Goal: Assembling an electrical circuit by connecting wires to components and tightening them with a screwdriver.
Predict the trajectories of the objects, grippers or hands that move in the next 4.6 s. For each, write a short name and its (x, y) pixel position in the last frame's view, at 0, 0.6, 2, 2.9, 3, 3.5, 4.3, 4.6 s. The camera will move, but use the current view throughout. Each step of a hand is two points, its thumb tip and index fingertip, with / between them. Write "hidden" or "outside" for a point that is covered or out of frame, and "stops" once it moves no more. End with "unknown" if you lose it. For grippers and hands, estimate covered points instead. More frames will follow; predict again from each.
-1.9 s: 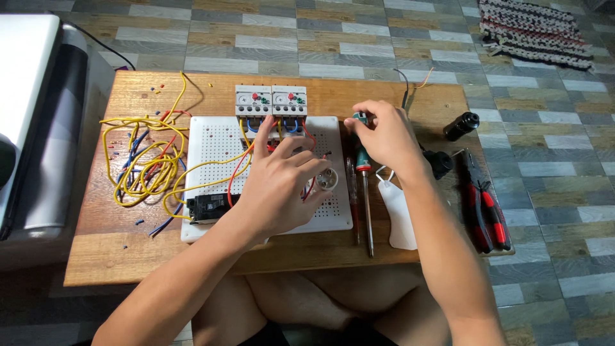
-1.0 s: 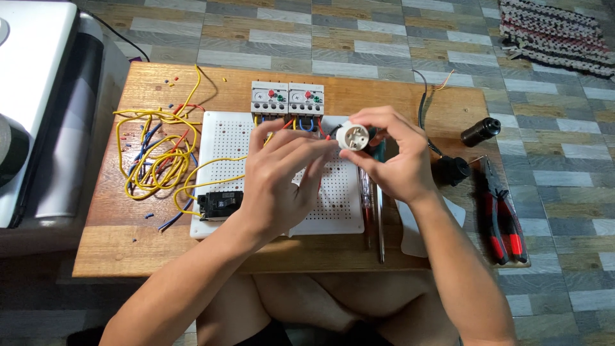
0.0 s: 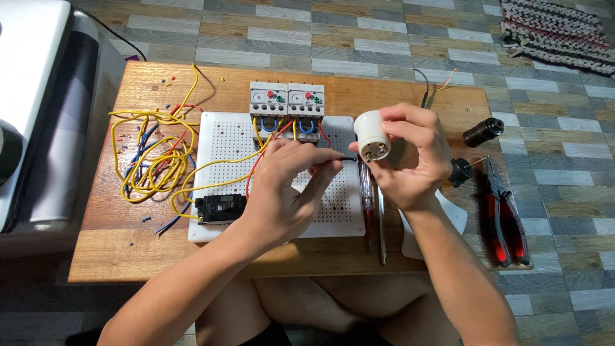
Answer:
white lamp socket: (372, 136) (373, 139) (368, 145) (350, 148) (352, 148) (347, 148) stops
left hand: (333, 161)/(345, 158) (338, 169)/(342, 169) (338, 160)/(345, 165) (331, 151)/(328, 166) (330, 151)/(331, 164) (331, 144)/(339, 149) (327, 151)/(343, 155) (322, 150)/(342, 152)
right hand: (355, 137)/(380, 126) (359, 139)/(382, 131) (360, 142)/(374, 139) (334, 164)/(344, 129) (335, 165)/(344, 129) (332, 169)/(339, 134) stops

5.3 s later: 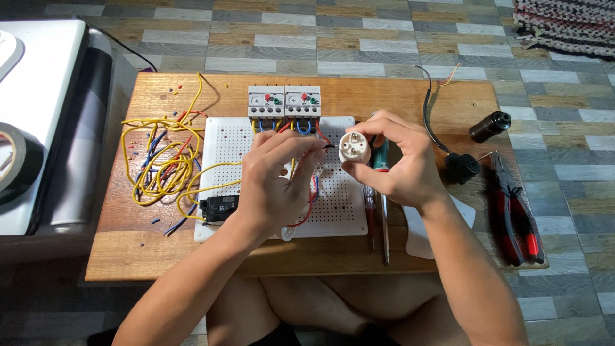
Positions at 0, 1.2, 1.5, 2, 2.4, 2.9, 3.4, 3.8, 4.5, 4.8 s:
white lamp socket: (354, 149) (352, 150) (356, 145) (352, 152) (350, 152) (345, 153) (342, 152) (342, 147) stops
short black wire: (331, 146) (336, 151) (341, 151) (340, 154) (340, 157) (338, 159) (336, 155) (336, 148) (339, 139) (338, 140)
left hand: (318, 146)/(329, 144) (325, 154)/(334, 147) (330, 157)/(340, 154) (328, 156)/(337, 157) (326, 157)/(336, 160) (327, 162)/(334, 162) (325, 150)/(332, 156) (324, 153)/(327, 161) (335, 170)/(333, 136) (339, 164)/(331, 135)
right hand: (340, 162)/(344, 134) (335, 171)/(341, 142) (340, 162)/(346, 125) (341, 159)/(340, 128) (342, 158)/(338, 130) (334, 163)/(337, 131) (327, 167)/(334, 132) (325, 164)/(335, 128) (326, 161)/(339, 125) (323, 167)/(335, 130)

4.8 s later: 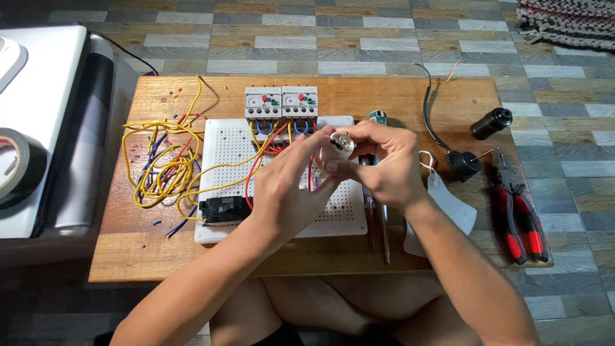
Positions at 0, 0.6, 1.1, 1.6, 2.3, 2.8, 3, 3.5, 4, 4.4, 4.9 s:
white lamp socket: (337, 148) (330, 161) (328, 166) (328, 169) (329, 169) (330, 170) (330, 170) (331, 173) stops
green and red screwdriver: (381, 160) (381, 160) (383, 167) (447, 134) (490, 105) (482, 108) stops
short black wire: (335, 142) (336, 152) (336, 155) (337, 156) (338, 157) (340, 159) stops
left hand: (337, 166)/(328, 138) (329, 165)/(329, 145) (325, 169)/(327, 148) (325, 170)/(326, 150) (328, 171)/(328, 151) (329, 172)/(330, 154) stops
right hand: (321, 169)/(332, 132) (366, 145)/(370, 131) (369, 153)/(379, 121) (465, 100)/(502, 35) (559, 91)/(601, 65) (546, 95)/(607, 62) (545, 95)/(606, 62) (532, 77)/(598, 44) (578, 91)/(594, 59) (591, 96)/(599, 75) (595, 88)/(607, 53)

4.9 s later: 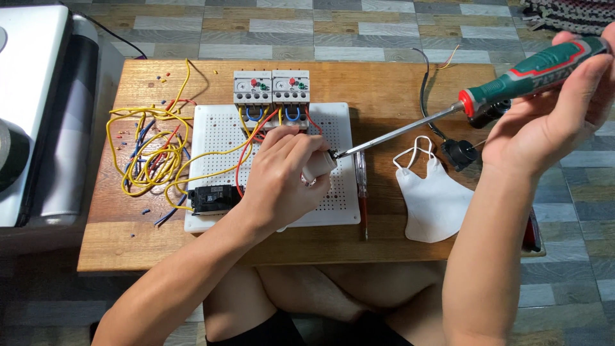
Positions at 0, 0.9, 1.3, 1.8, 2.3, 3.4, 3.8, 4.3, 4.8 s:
right hand: (596, 77)/(609, 40) (585, 73)/(595, 37) (582, 75)/(599, 38) (581, 74)/(604, 37) (569, 73)/(601, 30) (580, 71)/(608, 19) (604, 74)/(605, 23) (597, 75)/(599, 22) (594, 86)/(595, 34)

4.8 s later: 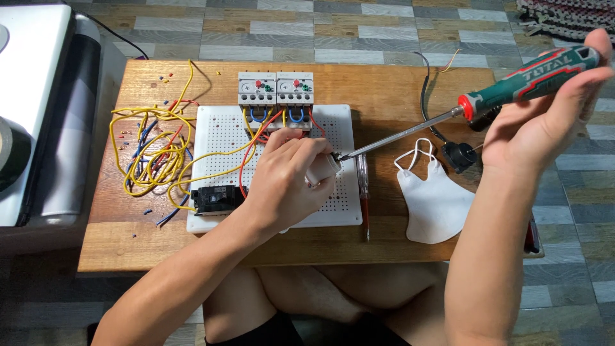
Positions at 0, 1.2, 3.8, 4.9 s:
right hand: (592, 89)/(593, 38) (602, 85)/(606, 33) (596, 72)/(592, 40) (573, 76)/(558, 45)

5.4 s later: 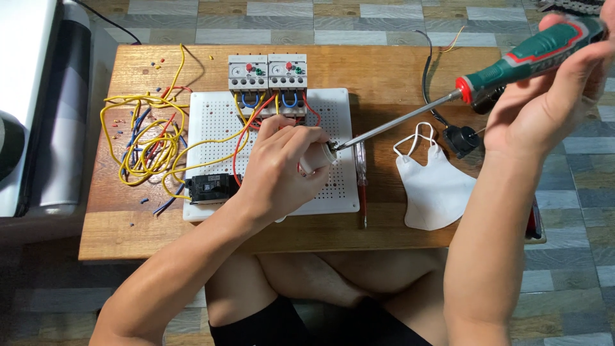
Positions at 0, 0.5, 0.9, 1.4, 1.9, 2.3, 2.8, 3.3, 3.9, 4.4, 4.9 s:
white lamp socket: (318, 157) (319, 157) (318, 158) (319, 157) (320, 155) (324, 156) (324, 156) (324, 156) (325, 155) (322, 153) (331, 163)
green and red screwdriver: (473, 86) (474, 85) (471, 85) (468, 84) (473, 82) (476, 85) (474, 89) (475, 90) (475, 88) (509, 93) (413, 134)
short black wire: (331, 144) (330, 146) (329, 146) (330, 147) (330, 142) (333, 147) (332, 148) (333, 148) (333, 146) (330, 144) (338, 157)
left hand: (320, 158)/(323, 140) (320, 162)/(321, 141) (319, 161)/(321, 142) (319, 159)/(325, 141) (318, 157)/(324, 135) (318, 157)/(329, 139) (319, 158)/(328, 142) (317, 159)/(328, 142) (316, 154)/(326, 140) (320, 153)/(327, 139) (337, 176)/(337, 146)
right hand: (594, 66)/(609, 15) (592, 60)/(593, 26) (590, 61)/(588, 34) (591, 57)/(592, 13) (594, 59)/(575, 13) (590, 60)/(590, 31) (585, 66)/(582, 35) (586, 69)/(584, 47) (587, 62)/(589, 37) (602, 78)/(582, 39) (423, 70)/(425, 46)

